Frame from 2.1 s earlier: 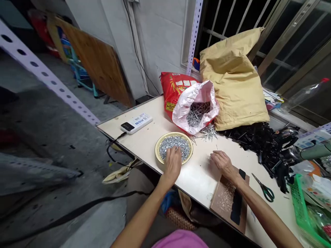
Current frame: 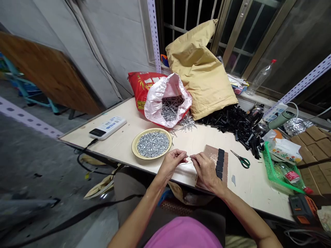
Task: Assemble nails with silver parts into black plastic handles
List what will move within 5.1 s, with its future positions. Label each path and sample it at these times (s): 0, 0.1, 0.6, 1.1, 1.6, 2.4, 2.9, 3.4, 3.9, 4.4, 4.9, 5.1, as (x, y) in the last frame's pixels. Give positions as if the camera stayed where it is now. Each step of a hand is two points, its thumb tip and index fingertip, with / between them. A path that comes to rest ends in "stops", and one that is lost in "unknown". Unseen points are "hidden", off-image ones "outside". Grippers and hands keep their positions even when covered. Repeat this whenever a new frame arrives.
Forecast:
left hand: (188, 153)/(186, 154) (189, 153)/(187, 154) (193, 154)/(190, 154) (195, 155)/(192, 156) (194, 155)/(193, 156) (195, 157)/(193, 159) (196, 159)/(194, 162) (197, 160)/(194, 163) (199, 158)/(196, 162) (207, 160)/(207, 162) (214, 164)/(210, 167) (212, 164)/(209, 169)
right hand: (193, 159)/(189, 158) (193, 159)/(190, 159) (196, 159)/(192, 160) (197, 160)/(194, 161) (196, 159)/(194, 163) (198, 161)/(195, 163) (198, 164)/(196, 165) (199, 164)/(197, 167) (201, 162)/(198, 167) (213, 164)/(211, 167) (216, 168)/(212, 169) (215, 169)/(211, 169)

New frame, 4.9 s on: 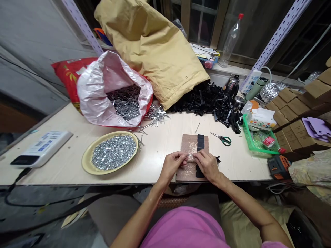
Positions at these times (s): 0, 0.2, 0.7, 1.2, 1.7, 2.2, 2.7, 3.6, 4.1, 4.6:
black plastic handle with nail: (214, 159) (214, 163) (212, 166) (214, 159) (213, 159) (210, 153) (208, 147) (207, 150) (214, 158) (200, 204)
left hand: (189, 153)/(187, 157) (187, 154)/(186, 159) (186, 155)/(186, 160) (184, 151)/(184, 159) (181, 152)/(180, 161) (183, 154)/(181, 162) (185, 155)/(187, 152) (183, 162)/(190, 149) stops
right hand: (194, 156)/(191, 158) (193, 158)/(190, 158) (191, 157)/(189, 159) (196, 156)/(193, 156) (192, 156)/(191, 158) (190, 158)/(190, 161) (204, 146)/(203, 147) (205, 150)/(204, 154) (203, 159)/(204, 162) (192, 188)/(192, 198)

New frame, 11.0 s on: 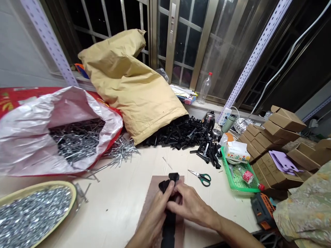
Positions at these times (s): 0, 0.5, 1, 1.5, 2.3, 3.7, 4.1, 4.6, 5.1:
thin steel nail: (167, 163) (167, 163) (167, 163) (167, 163) (167, 163) (131, 174) hidden hidden hidden
bunch of black plastic handles: (170, 187) (153, 191) (160, 189) (139, 197) (131, 187) (114, 194) (114, 191) (112, 191) (120, 191)
thin steel nail: hidden hidden hidden hidden hidden hidden (135, 148) (140, 145) (124, 177)
left hand: (175, 181)/(178, 180) (162, 180)/(164, 178) (169, 178)/(173, 177) (154, 192)/(155, 185) (139, 189)/(143, 182) (126, 192)/(122, 185) (125, 188)/(118, 182) (123, 189)/(119, 183) (125, 195)/(123, 190)
right hand: (167, 208)/(168, 204) (195, 139)/(189, 136) (189, 166)/(186, 160) (157, 212)/(149, 205) (150, 187)/(151, 188) (121, 175)/(124, 175) (135, 148)/(136, 150) (144, 145)/(142, 146) (136, 168)/(130, 177)

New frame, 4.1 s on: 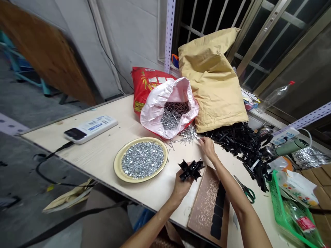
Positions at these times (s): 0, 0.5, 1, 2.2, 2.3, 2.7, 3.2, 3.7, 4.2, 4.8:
bunch of black plastic handles: (190, 170) (188, 170) (195, 173) (192, 167) (193, 168) (192, 168) (186, 165) (198, 173) (196, 171) (193, 168)
thin steel nail: (199, 140) (214, 143) (208, 168) hidden hidden hidden hidden hidden hidden hidden
thin steel nail: hidden hidden hidden hidden hidden hidden (200, 143) (207, 149) hidden hidden
left hand: (199, 173)/(192, 164) (196, 173)/(192, 166) (197, 178)/(197, 173) (201, 172)/(198, 167) (203, 174)/(200, 169) (201, 173)/(198, 169) (194, 171)/(192, 168) (198, 178)/(198, 177) (194, 177)/(196, 176) (194, 174)/(192, 175)
right hand: (200, 140)/(198, 142) (218, 145)/(214, 144) (218, 165)/(211, 169) (212, 160)/(217, 146) (210, 162)/(214, 152) (207, 149)/(203, 150) (204, 149)/(201, 143) (205, 158)/(206, 140) (197, 163)/(196, 162) (201, 145)/(198, 144)

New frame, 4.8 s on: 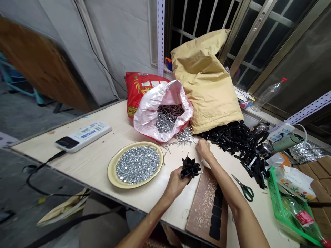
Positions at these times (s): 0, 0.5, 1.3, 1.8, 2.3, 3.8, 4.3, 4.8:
bunch of black plastic handles: (190, 169) (193, 170) (192, 171) (198, 168) (197, 164) (188, 166) (189, 167) (192, 162)
thin steel nail: (195, 143) (197, 165) hidden hidden hidden hidden hidden hidden
left hand: (190, 175)/(189, 176) (198, 178)/(196, 178) (201, 180)/(199, 176) (202, 176)/(198, 171) (197, 170)/(197, 163) (194, 162)/(194, 164) (186, 166)/(184, 161) (144, 169)/(149, 167)
right hand: (197, 145)/(195, 144) (201, 158)/(200, 145) (202, 171)/(205, 155) (202, 170)/(199, 168) (197, 166)/(198, 157) (182, 173)/(185, 162) (189, 172)/(193, 159) (176, 179)/(175, 185)

